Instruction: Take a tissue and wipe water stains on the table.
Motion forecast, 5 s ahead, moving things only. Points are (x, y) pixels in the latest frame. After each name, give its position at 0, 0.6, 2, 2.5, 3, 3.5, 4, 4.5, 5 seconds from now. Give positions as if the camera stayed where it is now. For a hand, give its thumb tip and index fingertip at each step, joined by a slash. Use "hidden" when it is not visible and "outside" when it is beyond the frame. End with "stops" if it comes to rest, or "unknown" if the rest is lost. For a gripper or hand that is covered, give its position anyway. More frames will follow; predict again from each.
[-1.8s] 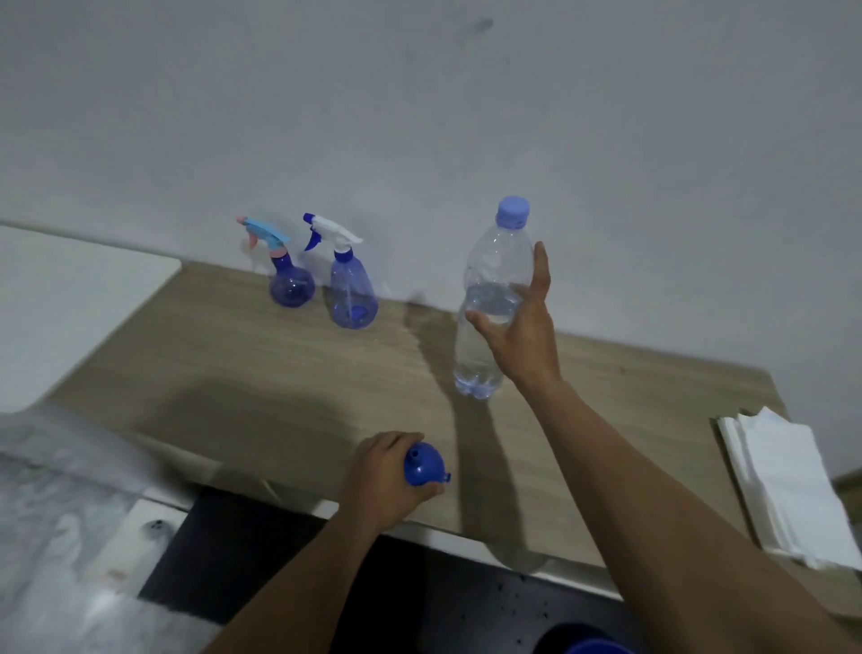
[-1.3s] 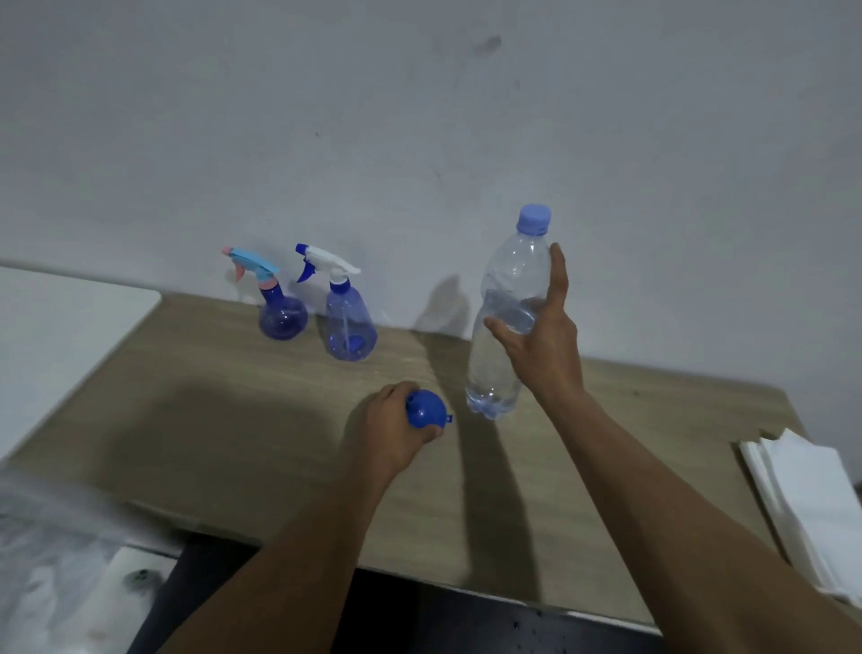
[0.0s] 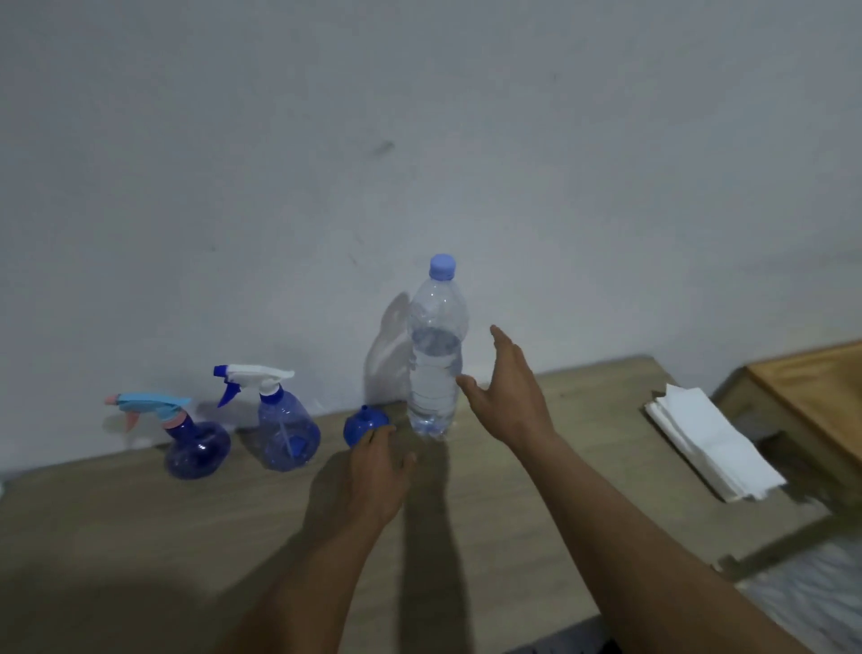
white tissue sheet: (719, 438) (719, 438) (722, 430) (740, 425) (786, 393) (807, 376) (816, 335) (631, 375) (286, 497)
left hand: (411, 455)/(395, 434) (630, 426)/(627, 392) (714, 413)/(707, 418) (739, 367)/(736, 371) (782, 328)/(781, 335) (793, 304)/(799, 315) (801, 285)/(809, 290) (580, 344)/(587, 343) (211, 501)/(223, 491)
right hand: (462, 375)/(496, 328) (699, 454)/(711, 441) (728, 440)/(743, 452) (820, 411)/(800, 405) outside/(856, 375) outside outside (708, 372)/(691, 387) (367, 498)/(346, 500)

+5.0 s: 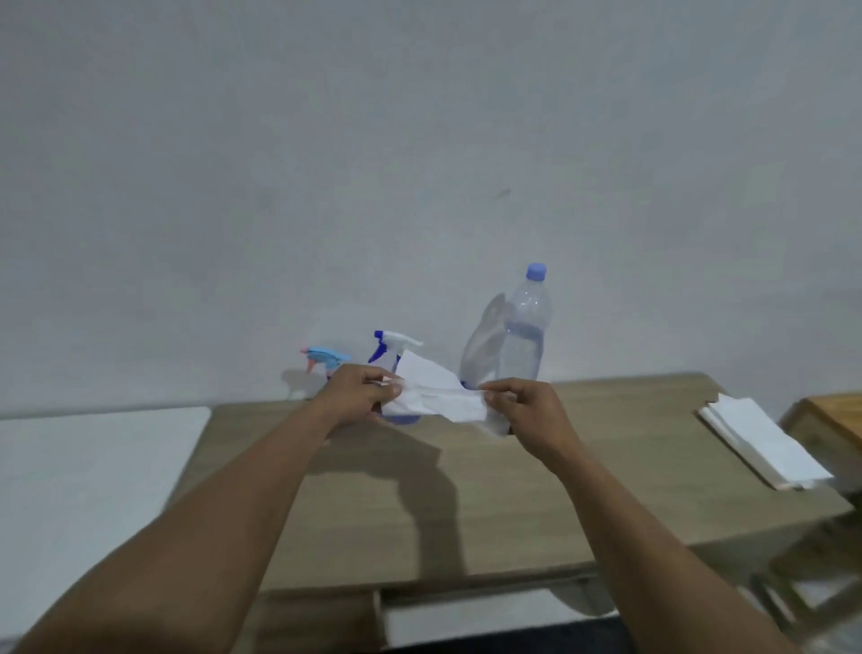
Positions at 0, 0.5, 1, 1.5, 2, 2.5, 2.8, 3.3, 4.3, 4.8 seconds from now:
white tissue sheet: (438, 396) (359, 483) (334, 500) (337, 490) (413, 474) (513, 464) (540, 471) (486, 496) (345, 529) (527, 519)
left hand: (396, 391)/(400, 389) (315, 441)/(317, 440) (301, 450)/(308, 451) (323, 487)/(327, 459) (407, 468)/(403, 441) (509, 458)/(497, 431) (536, 468)/(522, 441) (480, 502)/(472, 469) (337, 537)/(327, 506) (527, 520)/(501, 508)
right hand: (491, 397)/(480, 395) (400, 446)/(395, 447) (378, 446)/(370, 445) (339, 484)/(351, 459) (419, 465)/(425, 440) (522, 459)/(523, 440) (549, 469)/(550, 447) (494, 503)/(502, 475) (354, 538)/(363, 510) (544, 528)/(533, 501)

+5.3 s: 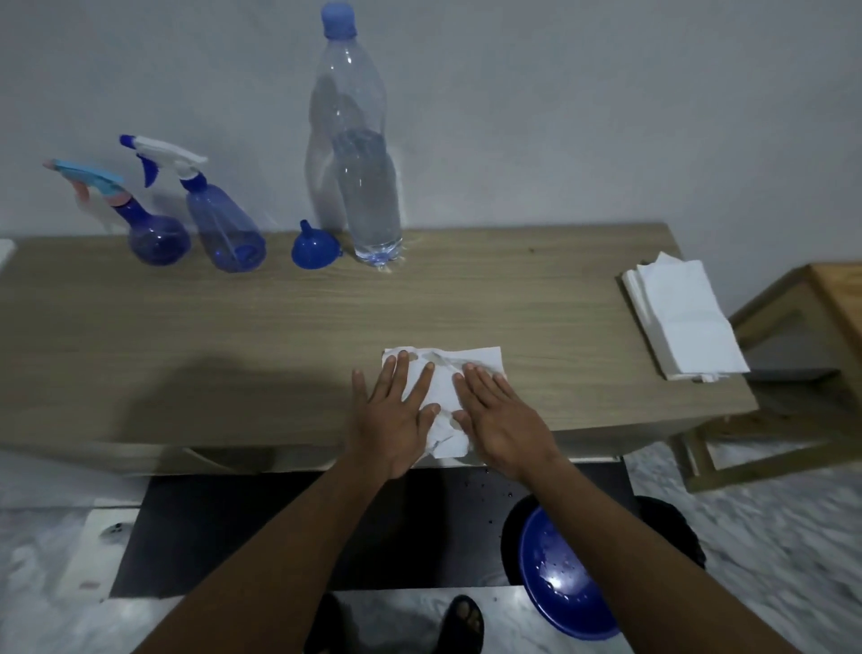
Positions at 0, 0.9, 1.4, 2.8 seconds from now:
white tissue sheet: (443, 396) (474, 448) (691, 530) (742, 542)
left hand: (432, 403)/(423, 374) (444, 422)/(451, 428) (648, 468)/(667, 477) (732, 518)/(733, 502)
right hand: (459, 409)/(460, 369) (504, 446)/(502, 448) (784, 592)/(782, 591) (783, 576)/(772, 566)

